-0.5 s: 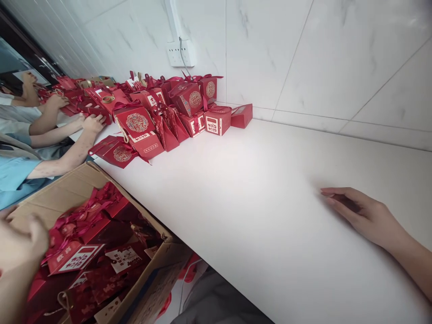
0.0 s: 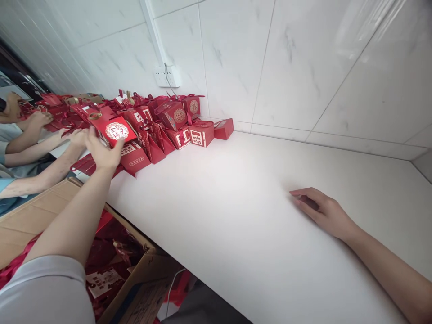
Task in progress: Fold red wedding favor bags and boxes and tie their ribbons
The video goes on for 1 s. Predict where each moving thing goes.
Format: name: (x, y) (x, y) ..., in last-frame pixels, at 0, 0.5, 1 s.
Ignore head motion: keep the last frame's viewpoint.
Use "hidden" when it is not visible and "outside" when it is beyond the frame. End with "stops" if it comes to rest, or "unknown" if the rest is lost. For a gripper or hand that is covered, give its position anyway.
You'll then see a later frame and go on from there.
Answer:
red favor box with round gold emblem: (116, 131) (125, 148) (134, 163)

